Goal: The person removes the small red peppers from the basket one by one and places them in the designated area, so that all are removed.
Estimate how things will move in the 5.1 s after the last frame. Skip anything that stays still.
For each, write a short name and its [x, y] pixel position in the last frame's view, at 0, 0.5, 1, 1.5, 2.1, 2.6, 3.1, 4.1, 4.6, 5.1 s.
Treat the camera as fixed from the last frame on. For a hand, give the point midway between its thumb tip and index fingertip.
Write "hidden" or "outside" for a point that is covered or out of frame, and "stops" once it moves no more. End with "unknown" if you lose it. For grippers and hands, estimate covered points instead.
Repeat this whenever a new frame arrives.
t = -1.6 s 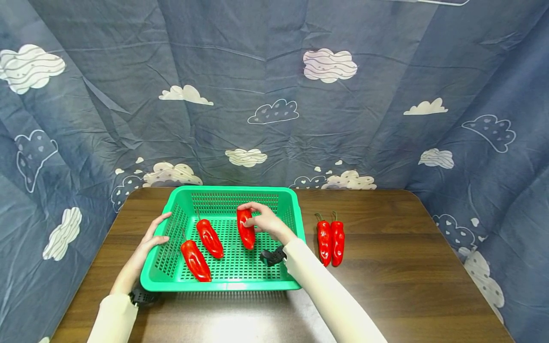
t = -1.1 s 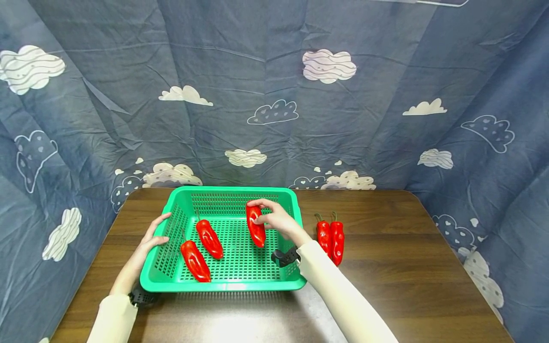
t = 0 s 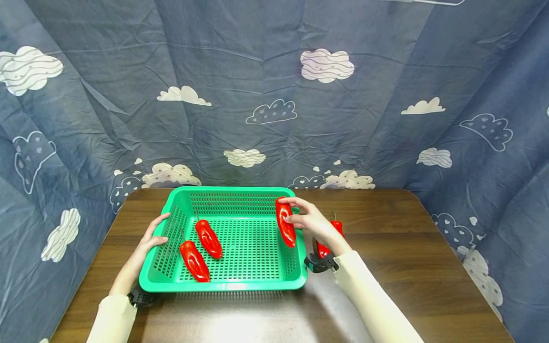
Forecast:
small red pepper: [286, 224] [301, 225] [313, 225] [325, 226] [337, 228] [345, 232] [351, 237] [351, 244] stops
right hand: [290, 210] [306, 210] [319, 209] [331, 211] [343, 214] [351, 217] [358, 222] [356, 229] stops

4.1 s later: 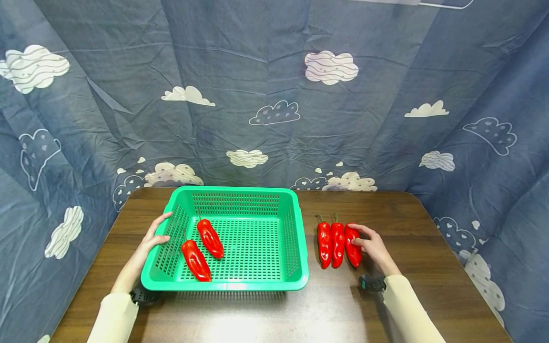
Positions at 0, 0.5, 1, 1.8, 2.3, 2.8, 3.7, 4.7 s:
right hand: [358, 231] [361, 229] [361, 231] [363, 220] [348, 211] [325, 205] [279, 204] [249, 210]

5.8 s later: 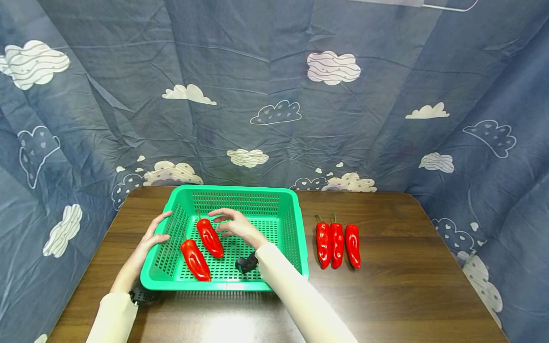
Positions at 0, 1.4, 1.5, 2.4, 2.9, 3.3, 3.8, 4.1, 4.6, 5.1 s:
small red pepper: [210, 239] [210, 242] [211, 243] [216, 240] [223, 236] [230, 233] [240, 228] [247, 227] [265, 226] [281, 226]
right hand: [221, 221] [215, 235] [216, 235] [221, 230] [227, 224] [234, 220] [244, 215] [252, 214] [269, 213] [285, 212]

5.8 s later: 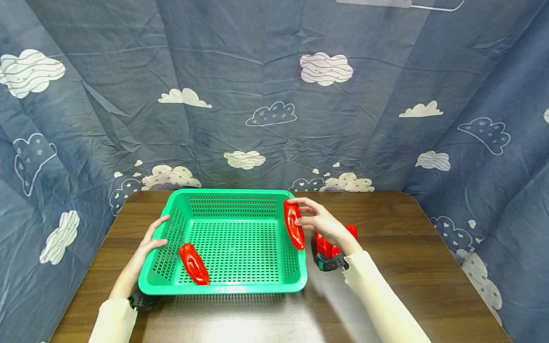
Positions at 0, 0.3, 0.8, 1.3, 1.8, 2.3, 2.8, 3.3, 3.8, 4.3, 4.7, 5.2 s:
small red pepper: [294, 225] [302, 226] [311, 227] [321, 227] [332, 231] [345, 232] [357, 234] [363, 238] [367, 242] [368, 247] stops
right hand: [299, 211] [306, 212] [316, 212] [325, 214] [336, 217] [347, 217] [360, 219] [367, 223] [369, 227] [371, 232] [371, 232] [376, 232]

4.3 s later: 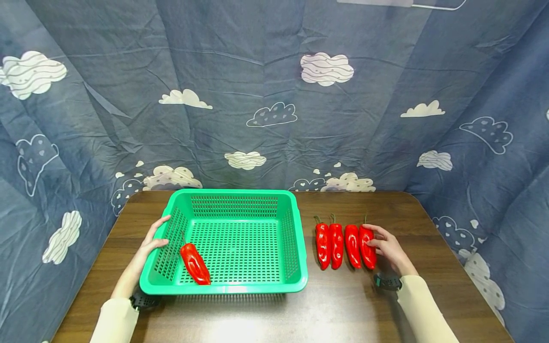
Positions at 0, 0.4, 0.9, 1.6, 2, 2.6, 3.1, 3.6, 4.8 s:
right hand: [372, 232] [372, 232] [377, 232] [372, 220] [356, 214] [330, 208] [310, 208] [292, 208] [251, 215]

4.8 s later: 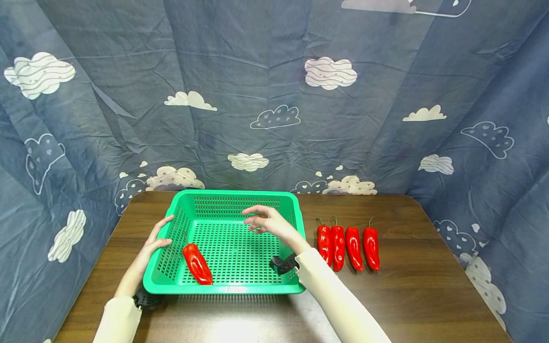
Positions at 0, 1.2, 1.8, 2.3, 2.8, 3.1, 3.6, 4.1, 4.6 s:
right hand: [254, 216] [226, 228] [216, 234] [206, 241] [205, 249] [203, 253] [203, 256] [204, 257] [210, 252]

